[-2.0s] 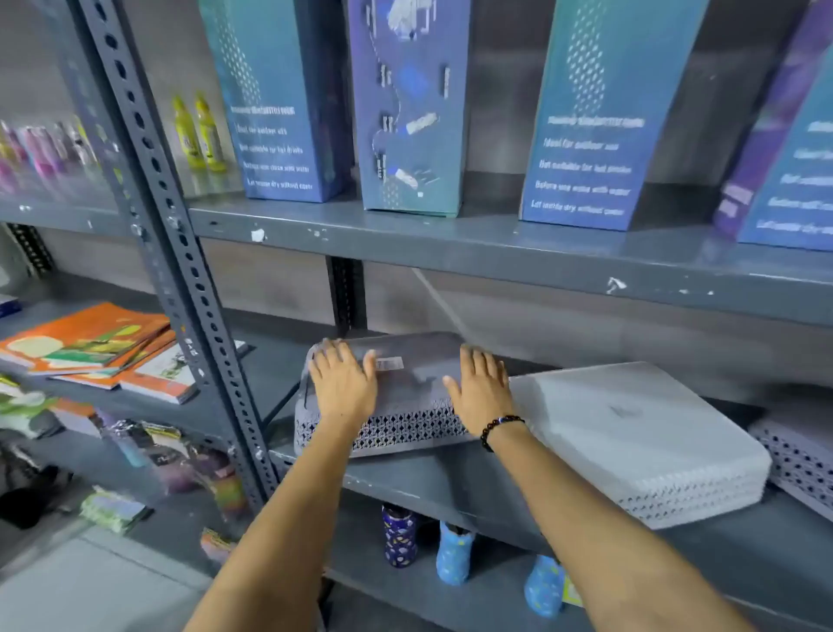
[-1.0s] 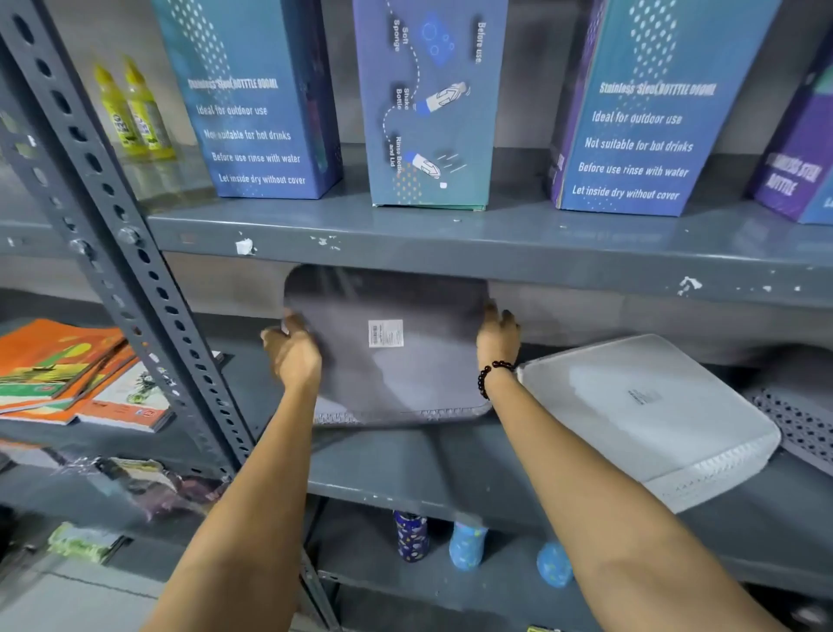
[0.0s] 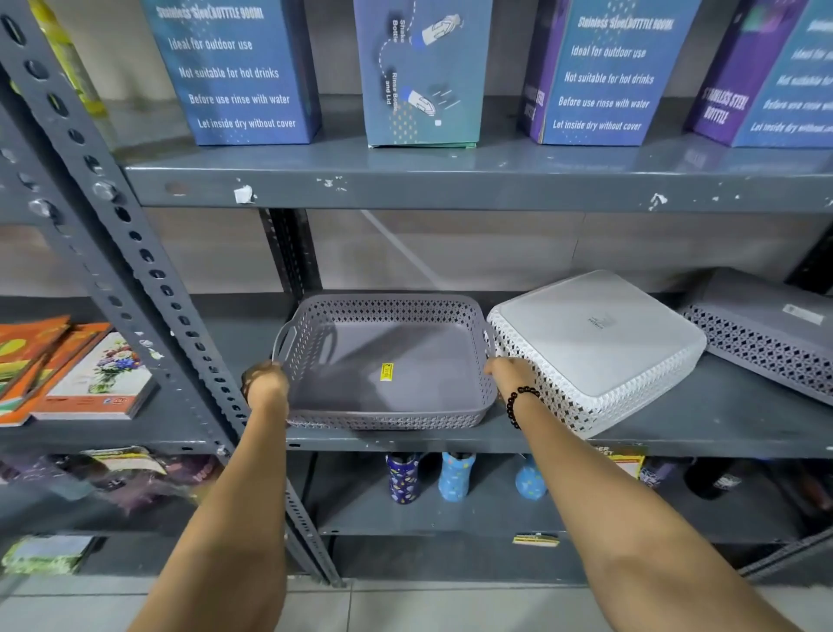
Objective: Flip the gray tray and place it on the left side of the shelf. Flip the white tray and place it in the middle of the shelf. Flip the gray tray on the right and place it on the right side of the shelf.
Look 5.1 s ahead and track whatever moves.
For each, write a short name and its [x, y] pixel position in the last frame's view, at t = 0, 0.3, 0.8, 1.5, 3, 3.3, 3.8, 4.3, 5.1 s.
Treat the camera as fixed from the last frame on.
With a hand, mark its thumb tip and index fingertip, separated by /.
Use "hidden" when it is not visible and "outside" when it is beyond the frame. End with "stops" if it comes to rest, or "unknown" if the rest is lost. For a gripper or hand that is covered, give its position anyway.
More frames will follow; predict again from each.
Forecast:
white perforated plastic tray: [597, 345] [597, 345] [597, 345] [592, 348] [620, 363] [616, 360] [641, 357] stops
gray perforated plastic tray: [768, 328] [768, 328] [768, 328] [768, 328] [768, 328] [768, 328] [768, 328] outside outside
left hand: [278, 367]/[277, 364] [273, 377]/[271, 379] [443, 309]/[434, 313] [532, 326]/[500, 348] [510, 375]/[507, 366] [510, 371]/[504, 365] [624, 308]/[601, 299] [774, 272]/[730, 281] [725, 255]/[729, 272]
right hand: [487, 378]/[485, 375] [489, 369]/[485, 377] [557, 325]/[563, 310] [666, 308]/[676, 311] [700, 347]/[697, 356] [702, 341]/[681, 347] [784, 327]/[770, 324] outside outside

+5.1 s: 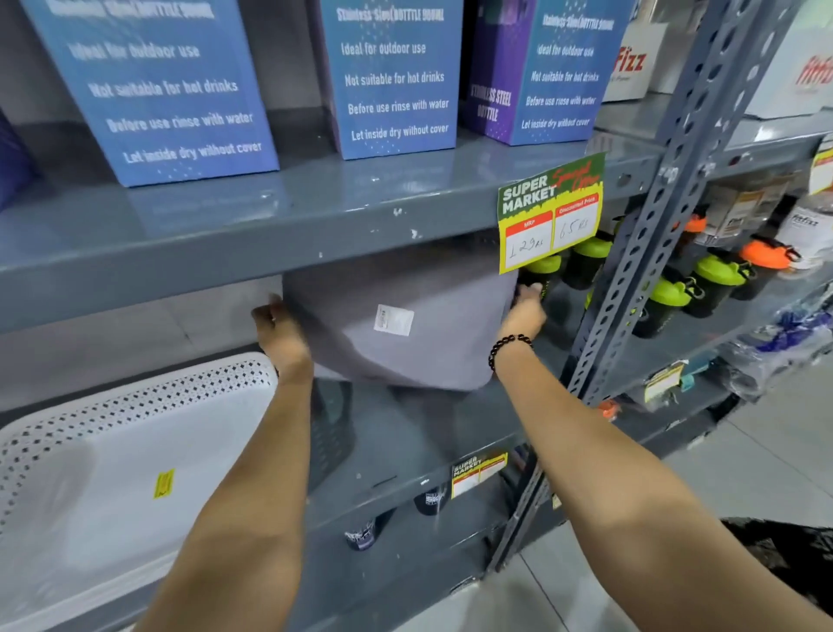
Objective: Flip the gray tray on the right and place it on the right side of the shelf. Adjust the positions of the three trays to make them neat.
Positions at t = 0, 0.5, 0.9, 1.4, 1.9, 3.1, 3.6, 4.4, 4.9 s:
white perforated plastic tray: [130, 482] [130, 482] [130, 482] [130, 482] [120, 493] [113, 493] [120, 489] [126, 474] [126, 483]
gray perforated plastic tray: [397, 319] [409, 372] [411, 381] [405, 380] [407, 386] [397, 389] stops
left hand: [270, 299]/[289, 314] [291, 368]/[289, 379] [299, 412]/[290, 399] [283, 396]/[257, 391] outside outside outside outside outside
right hand: [534, 285]/[508, 291] [524, 348]/[518, 355] [529, 366]/[519, 364] [471, 369]/[483, 349] [291, 387]/[308, 371] [299, 413]/[288, 370] [290, 408]/[288, 373] [294, 407]/[287, 365] [298, 413]/[289, 369]

